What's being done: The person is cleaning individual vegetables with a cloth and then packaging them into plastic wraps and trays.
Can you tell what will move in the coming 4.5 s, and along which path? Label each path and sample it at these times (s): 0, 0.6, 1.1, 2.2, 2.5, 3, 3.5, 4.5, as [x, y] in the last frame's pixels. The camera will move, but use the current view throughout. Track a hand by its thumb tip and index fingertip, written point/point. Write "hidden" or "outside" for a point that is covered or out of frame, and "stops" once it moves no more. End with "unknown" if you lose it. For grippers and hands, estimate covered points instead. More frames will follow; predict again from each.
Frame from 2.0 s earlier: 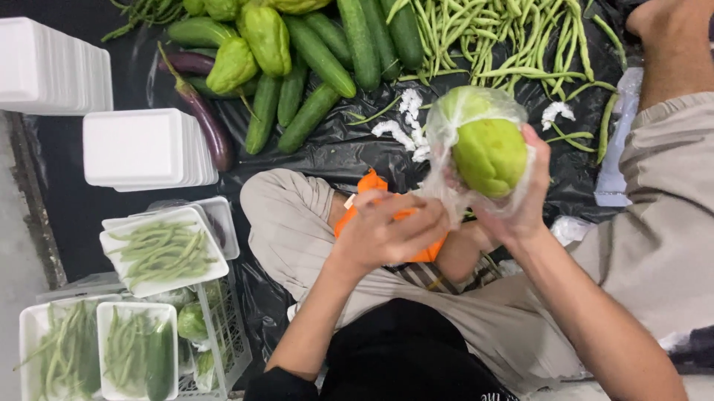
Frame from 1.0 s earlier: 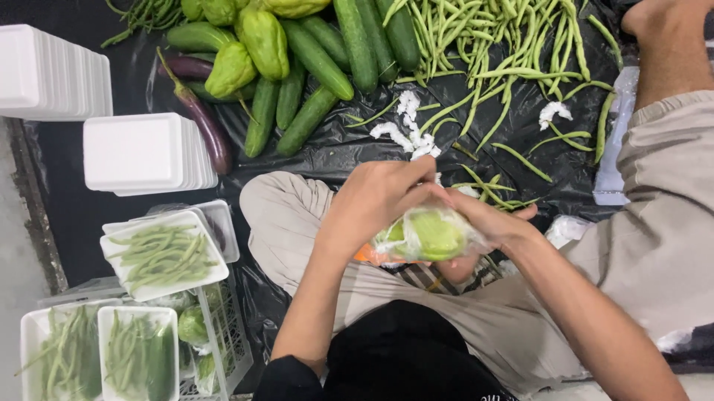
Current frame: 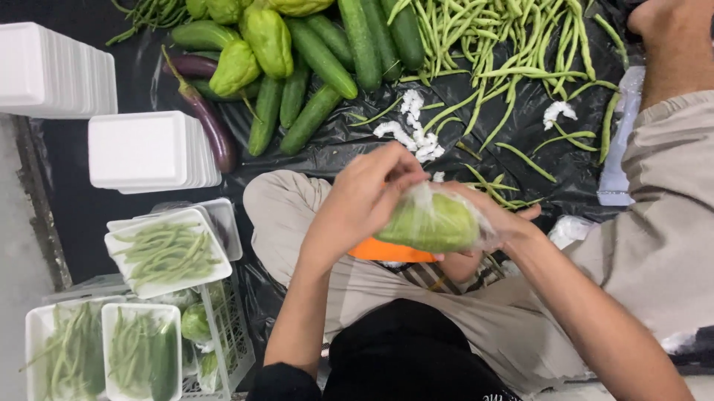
green chayote in clear plastic wrap: [430, 222] [442, 226] [413, 202] [406, 178] [406, 175] [427, 202] [433, 191] [467, 243]
left hand: [415, 179]/[415, 175] [431, 242]/[434, 187] [384, 184]/[401, 177] [366, 180]/[384, 154] [329, 189]/[381, 150] [394, 183]/[417, 181] [408, 198]/[396, 152] [427, 294]/[456, 236]
right hand: [448, 188]/[425, 205] [444, 182]/[430, 195] [433, 189]/[445, 155] [402, 211]/[393, 210] [411, 230]/[394, 227] [408, 231]/[405, 173] [443, 166]/[428, 152] [478, 187]/[436, 191]

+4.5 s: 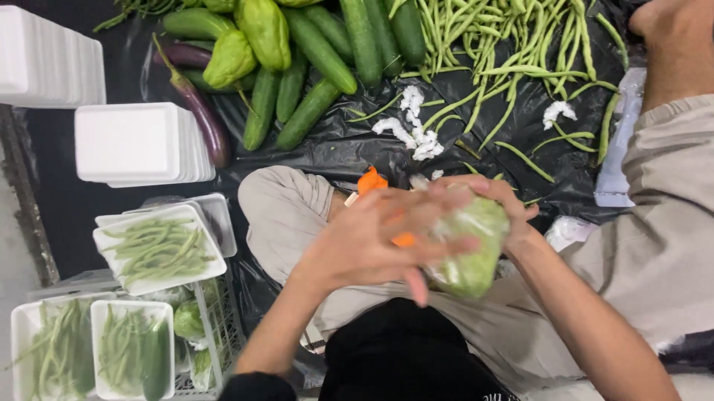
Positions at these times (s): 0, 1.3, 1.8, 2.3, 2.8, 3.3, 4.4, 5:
green chayote in clear plastic wrap: [466, 245] [459, 229] [453, 241] [461, 221] [450, 227] [445, 230] [450, 179] [473, 177]
left hand: [427, 297]/[458, 239] [435, 193]/[436, 204] [427, 209]/[440, 204] [420, 221]/[411, 191] [420, 211]/[418, 215] [416, 201]/[413, 198] [453, 222]/[459, 218] [452, 219]/[450, 220]
right hand: [478, 189]/[435, 192] [473, 183]/[440, 195] [505, 248]/[430, 188] [464, 254]/[461, 188] [458, 254]/[444, 197] [455, 265]/[431, 206] [430, 220]/[466, 163] [442, 216]/[504, 161]

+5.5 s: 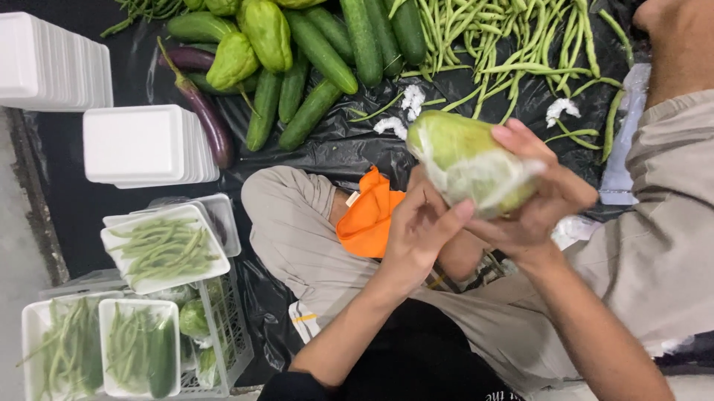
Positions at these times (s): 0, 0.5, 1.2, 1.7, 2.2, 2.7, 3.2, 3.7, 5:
green chayote in clear plastic wrap: [471, 163] [461, 165] [472, 165] [490, 173] [490, 159] [454, 190] [427, 179] [421, 187] [426, 191]
left hand: [462, 213]/[440, 225] [441, 211]/[428, 209] [451, 176]/[429, 184] [448, 158]/[441, 174] [433, 174]/[457, 153] [430, 177]/[438, 162] [389, 175]/[407, 159] [387, 188]/[406, 171] [361, 178]/[418, 160]
right hand: [441, 192]/[542, 165] [478, 190]/[473, 122] [479, 204]/[488, 122] [511, 187]/[483, 122] [489, 155]/[498, 123] [444, 174]/[470, 132] [446, 182]/[466, 115] [408, 195]/[427, 149] [391, 228]/[417, 165]

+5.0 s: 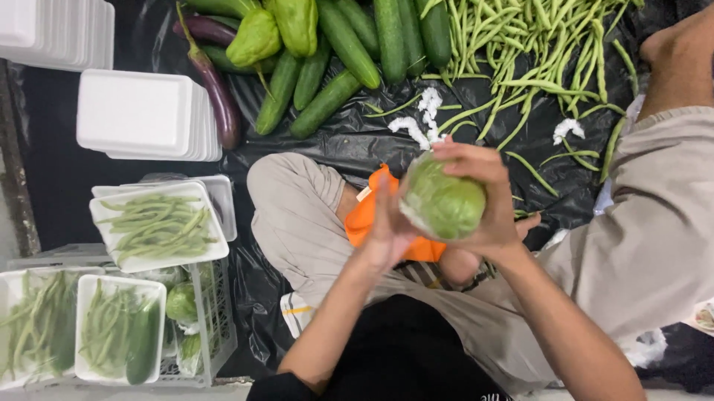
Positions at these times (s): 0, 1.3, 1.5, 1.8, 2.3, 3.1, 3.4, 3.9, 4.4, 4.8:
green chayote in clear plastic wrap: [443, 197] [416, 176] [411, 173] [422, 182] [427, 189] [379, 193] [326, 223] [257, 254] [195, 277] [185, 307]
left hand: [375, 179]/[427, 167] [352, 163]/[402, 130] [391, 181]/[398, 136] [419, 176]/[417, 142] [388, 163]/[398, 129] [355, 192]/[363, 170] [299, 207]/[308, 199] [191, 271]/[211, 247] [134, 305]/[176, 297] [137, 290]/[176, 282]
right hand: [410, 231]/[446, 171] [395, 214]/[429, 138] [413, 212]/[424, 142] [443, 193]/[429, 140] [401, 225]/[428, 159] [367, 215]/[374, 172] [326, 249]/[310, 197] [270, 256]/[260, 221] [192, 302]/[176, 262] [193, 320]/[171, 293]

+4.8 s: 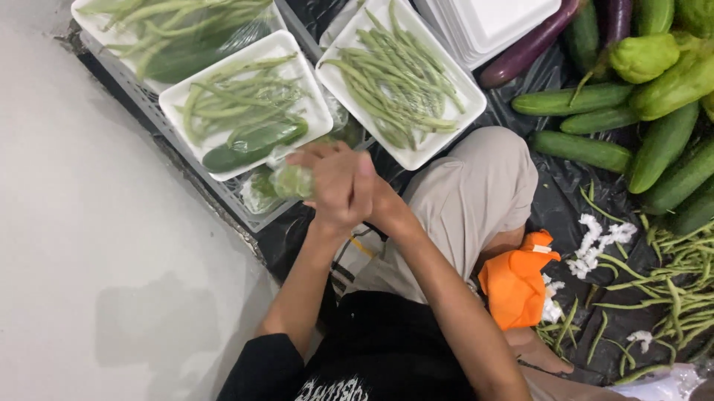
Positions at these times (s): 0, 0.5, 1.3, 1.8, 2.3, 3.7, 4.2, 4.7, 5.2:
green chayote in clear plastic wrap: [301, 176] [273, 202] stops
black plastic sheet: [558, 195] [558, 195] [558, 195] [558, 195] [545, 233] [583, 253] [608, 253] [615, 236] [615, 236]
left hand: [362, 159]/[377, 179] [389, 155]/[384, 126] [586, 345]/[602, 266] [576, 226]/[557, 237] [570, 220]/[551, 225] [568, 236]/[560, 234] [569, 235]/[568, 234] [553, 196]/[574, 166] [495, 100]/[469, 61]
right hand: [309, 202]/[307, 152] [331, 186]/[334, 147] [652, 258]/[647, 206] [519, 279]/[528, 243] [550, 264]/[556, 257] [582, 273]/[574, 283] [592, 266]/[573, 253] [559, 211]/[561, 190] [515, 64]/[553, 27]

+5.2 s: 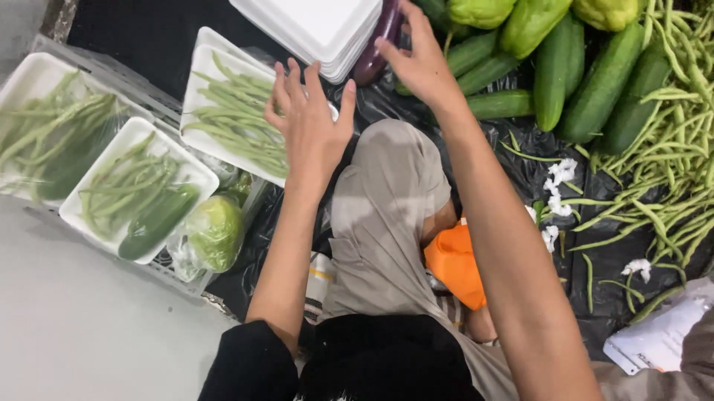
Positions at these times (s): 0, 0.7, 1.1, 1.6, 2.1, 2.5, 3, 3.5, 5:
orange cloth: [455, 262] [455, 262] [455, 262] [455, 262] [455, 262] [455, 262] [439, 246] [567, 227] [498, 190]
white foam tray: [312, 17] [304, 25] [311, 23] [367, 14] [513, 171] [519, 175] [510, 170] [518, 208] [529, 218]
left hand: [353, 89]/[320, 66] [354, 73]/[317, 54] [355, 73]/[318, 61] [355, 76]/[333, 47] [449, 112]/[484, 143] [452, 145]/[449, 124] [486, 161]/[466, 130] [504, 198]/[485, 174] [503, 202]/[489, 172]
right hand: [381, 47]/[398, 3] [367, 18]/[376, 6] [372, 5]/[380, 3] outside [550, 258]/[542, 244] [558, 241]/[570, 216] [444, 249]/[448, 232] [532, 224]/[541, 215] [477, 209]/[480, 203]

